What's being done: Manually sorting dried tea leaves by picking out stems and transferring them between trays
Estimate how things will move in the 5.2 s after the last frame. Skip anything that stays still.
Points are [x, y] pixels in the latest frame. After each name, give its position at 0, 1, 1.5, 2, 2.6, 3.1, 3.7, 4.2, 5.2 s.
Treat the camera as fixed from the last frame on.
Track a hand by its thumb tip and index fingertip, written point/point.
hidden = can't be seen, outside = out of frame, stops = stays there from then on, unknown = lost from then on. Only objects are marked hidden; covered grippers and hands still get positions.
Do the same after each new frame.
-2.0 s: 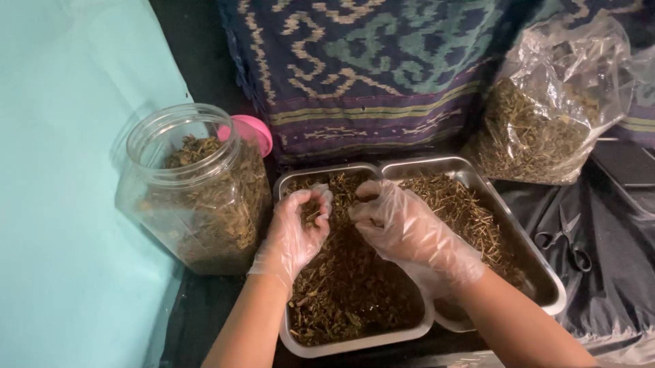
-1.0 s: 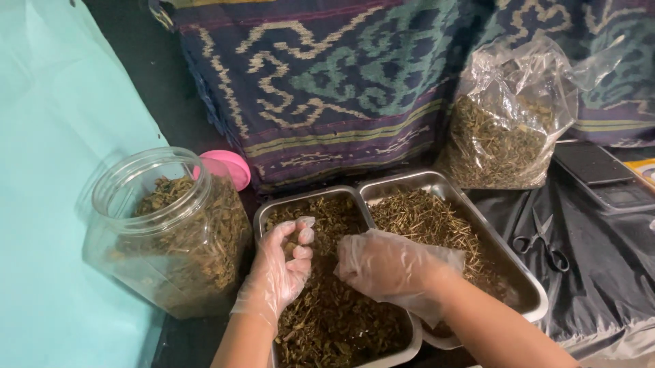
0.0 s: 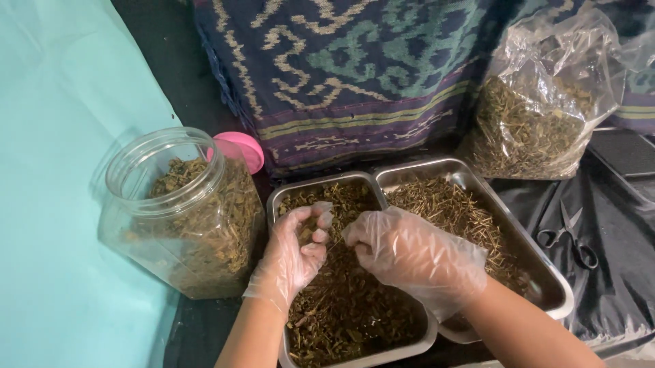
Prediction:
handful of dried tea leaves: [306, 229] [303, 229] [323, 238] [312, 235] [299, 234] [300, 234] [324, 243] [301, 232] [302, 237]
left hand: [312, 207]/[320, 210] [308, 212]/[313, 211] [330, 214]/[337, 213] [313, 214]/[328, 209] [305, 214]/[311, 214] [306, 213]/[312, 213] [324, 212]/[336, 215] [307, 212]/[314, 211] [315, 210]/[319, 217]
right hand: [365, 270]/[359, 264] [345, 277]/[338, 276] [360, 239]/[342, 248] [340, 240]/[337, 245] [354, 261]/[346, 265] [353, 277]/[345, 272] [347, 228]/[343, 231] [349, 307]/[324, 276] [340, 285]/[330, 276]

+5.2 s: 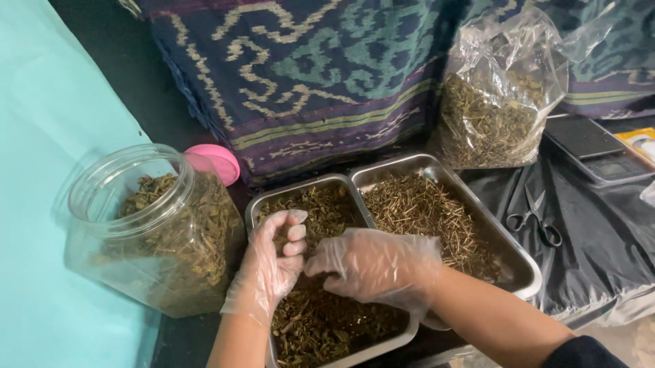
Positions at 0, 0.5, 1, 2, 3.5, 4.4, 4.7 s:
handful of dried tea leaves: [280, 238] [290, 239] [255, 224] [129, 168] hidden hidden hidden
left hand: [291, 211]/[295, 217] [294, 217]/[305, 221] [300, 214]/[303, 227] [97, 138]/[148, 141] [227, 189]/[239, 182] [310, 232]/[322, 223] [297, 228]/[305, 228]
right hand: [320, 281]/[310, 274] [322, 237]/[320, 229] [311, 256]/[302, 245] [323, 262]/[320, 260] [324, 259]/[318, 254] [319, 243]/[307, 247] [315, 259]/[302, 253]

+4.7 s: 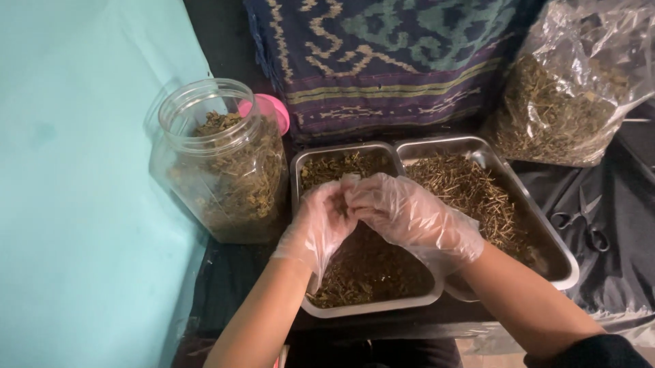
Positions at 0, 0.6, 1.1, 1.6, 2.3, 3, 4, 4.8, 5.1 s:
handful of dried tea leaves: [339, 205] [330, 204] [341, 211] [323, 203] [327, 202] [341, 211] [337, 205] stops
left hand: [341, 185]/[348, 187] [325, 181]/[335, 181] [335, 184]/[352, 189] [326, 184]/[340, 183] [324, 185]/[336, 185] [335, 188]/[356, 190] [327, 187]/[348, 181] stops
right hand: [357, 213]/[347, 205] [373, 235]/[364, 240] [363, 210]/[344, 209] [375, 230]/[364, 215] [371, 234]/[359, 223] [364, 202]/[356, 191] [366, 209]/[353, 200] [375, 250]/[364, 245] [366, 223]/[364, 218]

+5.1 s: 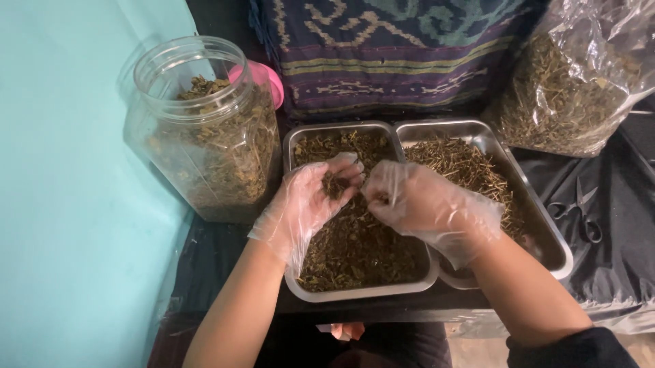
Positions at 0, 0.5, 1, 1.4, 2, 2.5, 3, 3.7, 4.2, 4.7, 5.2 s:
handful of dried tea leaves: [334, 185] [331, 181] [337, 184] [344, 193] [329, 176] [325, 176] [326, 176] [347, 190] [334, 179] [341, 186] [338, 183]
left hand: [328, 166]/[350, 159] [329, 163]/[348, 158] [328, 165]/[346, 162] [339, 168]/[360, 169] [319, 158]/[339, 155] [317, 159]/[334, 155] [318, 158]/[334, 156] [337, 163]/[361, 168] [326, 163]/[344, 161] [335, 166]/[353, 163] [330, 160]/[349, 162]
right hand: [369, 202]/[366, 197] [377, 233]/[365, 224] [376, 182]/[363, 180] [365, 175]/[352, 172] [385, 203]/[368, 189] [382, 189]/[368, 177] [368, 200]/[353, 192] [382, 172]/[361, 162] [373, 200]/[363, 193] [379, 165]/[369, 161] [374, 174]/[356, 173]

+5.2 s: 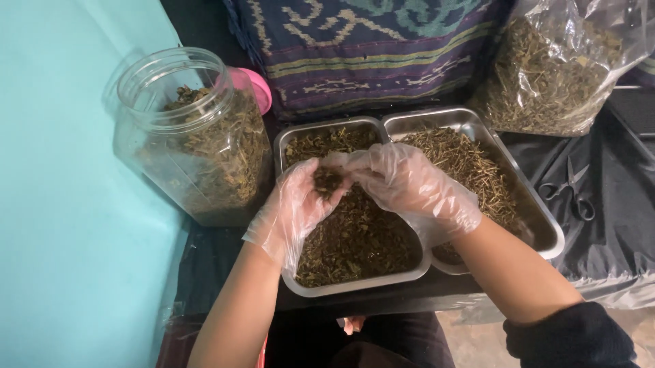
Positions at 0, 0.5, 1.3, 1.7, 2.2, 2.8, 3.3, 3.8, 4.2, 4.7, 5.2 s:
handful of dried tea leaves: [326, 181] [274, 96] hidden hidden hidden hidden hidden hidden hidden hidden hidden
handful of dried tea leaves: hidden hidden hidden hidden hidden hidden hidden [331, 166] [344, 171] [326, 161] [323, 160]
left hand: [317, 159]/[336, 160] [274, 54]/[291, 86] [156, 20]/[159, 50] [361, 142]/[348, 150] [341, 161]/[347, 158] [328, 143]/[336, 138] [337, 148]/[343, 144] [328, 136]/[349, 134] [334, 144]/[360, 151] [323, 138]/[348, 139] [321, 137]/[345, 139]
right hand: [357, 169]/[340, 169] [351, 187]/[346, 192] [354, 196]/[345, 194] [369, 196]/[382, 185] [367, 195]/[364, 186] [384, 231]/[374, 209] [366, 165]/[356, 157] [354, 160]/[350, 150] [347, 172]/[341, 157] [365, 188]/[361, 179] [372, 198]/[376, 187]

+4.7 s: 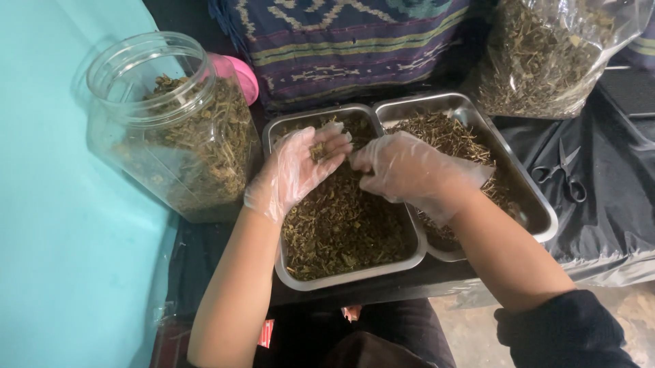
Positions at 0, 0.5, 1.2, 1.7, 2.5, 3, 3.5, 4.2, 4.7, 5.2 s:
handful of dried tea leaves: [317, 152] [314, 151] [316, 152] [321, 161] [305, 150] [304, 148] [304, 148] [302, 150] [298, 150] [302, 146]
left hand: [313, 128]/[339, 128] [311, 127]/[335, 129] [310, 128]/[334, 129] [316, 132]/[347, 138] [300, 128]/[314, 125] [301, 128]/[311, 127] [301, 128]/[309, 126] [301, 131]/[311, 131] [296, 128]/[307, 130] [300, 123]/[312, 122]
right hand: [358, 179]/[353, 170] [365, 189]/[369, 177] [355, 199]/[349, 191] [355, 148]/[338, 150] [344, 192]/[333, 190] [331, 208]/[320, 183] [352, 172]/[345, 170] [302, 247]/[284, 234] [313, 251]/[296, 231] [330, 185]/[327, 200]

